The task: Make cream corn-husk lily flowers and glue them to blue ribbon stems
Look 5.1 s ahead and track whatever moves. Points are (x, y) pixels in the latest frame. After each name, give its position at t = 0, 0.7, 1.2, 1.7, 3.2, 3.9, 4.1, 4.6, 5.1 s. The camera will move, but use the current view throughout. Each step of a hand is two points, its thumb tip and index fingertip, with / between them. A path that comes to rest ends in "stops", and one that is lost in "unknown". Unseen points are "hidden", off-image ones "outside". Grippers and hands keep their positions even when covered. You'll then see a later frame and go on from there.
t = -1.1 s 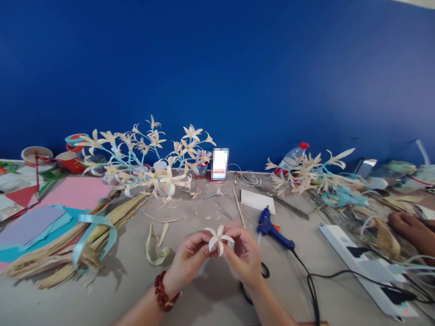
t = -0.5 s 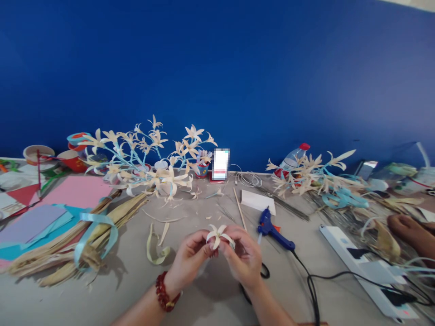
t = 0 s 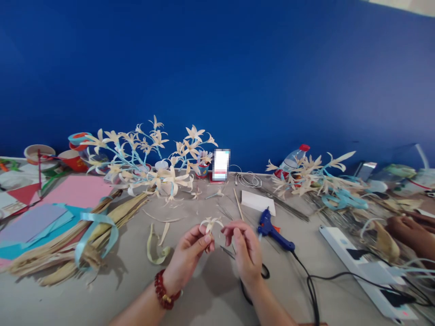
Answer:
cream corn-husk lily flower: (211, 224) (215, 229) (215, 234) (217, 236) (88, 248) (135, 235) (178, 250) (197, 231) (203, 233)
left hand: (212, 235)/(210, 238) (214, 240)/(214, 242) (213, 240)/(215, 243) (212, 240)/(213, 244) (100, 276)/(96, 275) (136, 247)/(141, 249) (169, 264)/(172, 272) (195, 244)/(196, 248) (201, 244)/(200, 250)
right hand: (237, 230)/(228, 229) (219, 239)/(216, 240) (218, 242)/(218, 241) (228, 242)/(225, 239) (236, 215)/(240, 214) (178, 265)/(175, 249) unknown

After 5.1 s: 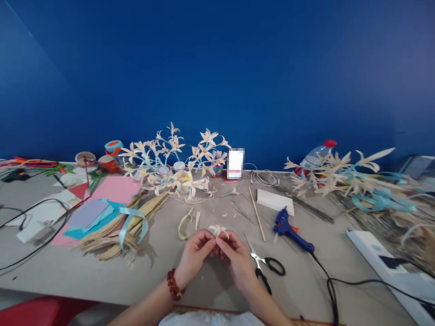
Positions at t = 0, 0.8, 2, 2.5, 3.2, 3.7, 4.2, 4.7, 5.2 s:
cream corn-husk lily flower: (218, 230) (219, 233) (225, 227) (226, 227) (225, 217) (225, 217) (225, 217) (225, 217) (228, 218)
light blue ribbon: (133, 220) (135, 221) (80, 211) (176, 244) (200, 254) (201, 252) (190, 251) (181, 253) (181, 253)
blue hot glue gun: (287, 227) (287, 227) (287, 227) (287, 227) (287, 227) (287, 227) (287, 227) (284, 226) (298, 220)
left hand: (216, 239)/(216, 244) (132, 216)/(131, 208) (66, 197)/(52, 201) (179, 244)/(182, 246) (206, 292)/(213, 275) (207, 236)/(213, 240) (211, 261)/(213, 258) (224, 232)/(222, 234) (224, 226)/(224, 229)
right hand: (217, 239)/(218, 241) (224, 237)/(224, 240) (229, 233)/(229, 237) (229, 233)/(228, 236) (205, 258)/(207, 258) (220, 276)/(214, 277) (267, 242)/(264, 243) (289, 235)/(287, 226) (300, 236)/(301, 222)

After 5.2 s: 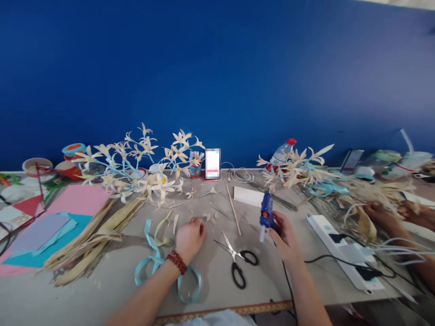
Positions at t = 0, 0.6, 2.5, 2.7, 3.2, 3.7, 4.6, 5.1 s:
cream corn-husk lily flower: (206, 217) (207, 213) (199, 212) (199, 211) (198, 211) (196, 211) (194, 221) (184, 217)
blue hot glue gun: (266, 213) (240, 215) hidden (233, 248) (232, 249) (231, 250) (259, 212) (258, 216)
left hand: (202, 226)/(202, 229) (205, 225)/(206, 232) (199, 225)/(200, 231) (199, 225)/(200, 232) (198, 225)/(199, 232) (198, 225)/(200, 231) (191, 235)/(191, 240) (185, 231)/(185, 234)
right hand: (268, 227)/(269, 214) (218, 224)/(226, 215) unknown

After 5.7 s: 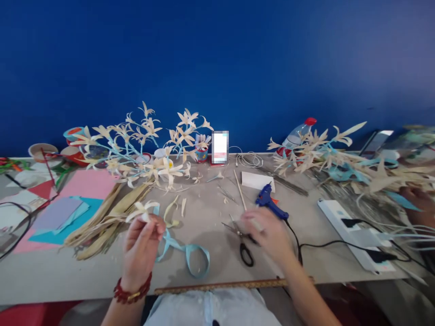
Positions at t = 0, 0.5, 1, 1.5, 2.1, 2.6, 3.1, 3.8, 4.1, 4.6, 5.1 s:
cream corn-husk lily flower: (143, 211) (175, 211) (209, 205) (210, 204) (211, 206) (213, 206) (216, 207) (218, 210) stops
light blue ribbon: (173, 244) (179, 249) (157, 252) (157, 250) (158, 250) (161, 251) stops
left hand: (151, 223)/(151, 224) (176, 224)/(176, 225) (206, 220)/(206, 225) (210, 221)/(210, 225) (213, 222)/(212, 227) (214, 223)/(214, 229) (215, 224)/(215, 230) (214, 227)/(215, 233) stops
right hand: (251, 219)/(248, 220) (195, 253)/(195, 251) (219, 230)/(221, 233) (217, 221)/(221, 222) (216, 215)/(222, 221) (216, 215)/(222, 221) (218, 216)/(222, 218) (220, 216)/(224, 216) (220, 216)/(224, 214) stops

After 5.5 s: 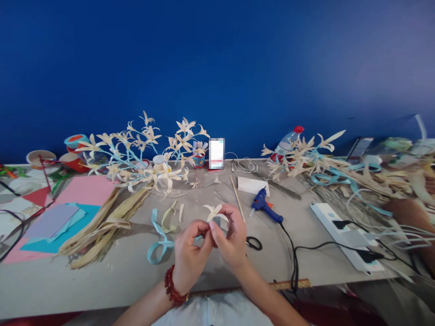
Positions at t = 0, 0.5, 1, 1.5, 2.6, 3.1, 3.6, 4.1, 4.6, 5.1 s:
cream corn-husk lily flower: (215, 212) (212, 210) (210, 211) (210, 210) (208, 211) (213, 211) (207, 213) (205, 216) stops
left hand: (210, 230)/(212, 236) (210, 227)/(212, 230) (209, 227)/(211, 230) (210, 226)/(210, 230) (209, 226)/(210, 231) (208, 225)/(211, 230) (204, 219)/(206, 218) (204, 219)/(207, 222) (203, 220)/(202, 217) (205, 223)/(203, 218)
right hand: (214, 222)/(218, 215) (217, 222)/(219, 215) (214, 223)/(215, 220) (212, 226)/(214, 221) (211, 226)/(216, 227) (210, 224)/(212, 224) (209, 224)/(211, 227) (209, 225)/(209, 228) (211, 224)/(210, 222) (212, 224)/(211, 222)

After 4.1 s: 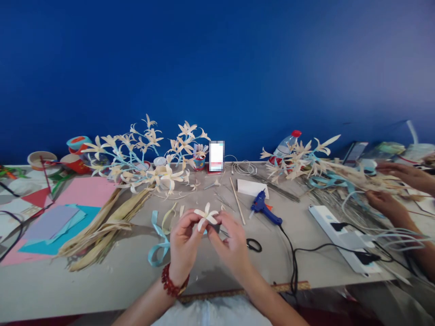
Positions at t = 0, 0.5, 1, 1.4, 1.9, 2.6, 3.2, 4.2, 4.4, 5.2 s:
light blue ribbon: (164, 244) (165, 243) (166, 243) (166, 242) (167, 237) (168, 234) (169, 234) (168, 236) stops
left hand: (205, 220)/(208, 222) (204, 221)/(203, 218) (206, 224)/(204, 219) (204, 223)/(203, 221) (202, 224)/(198, 220) (203, 226)/(199, 226) (201, 225)/(196, 223) (201, 224)/(198, 221) stops

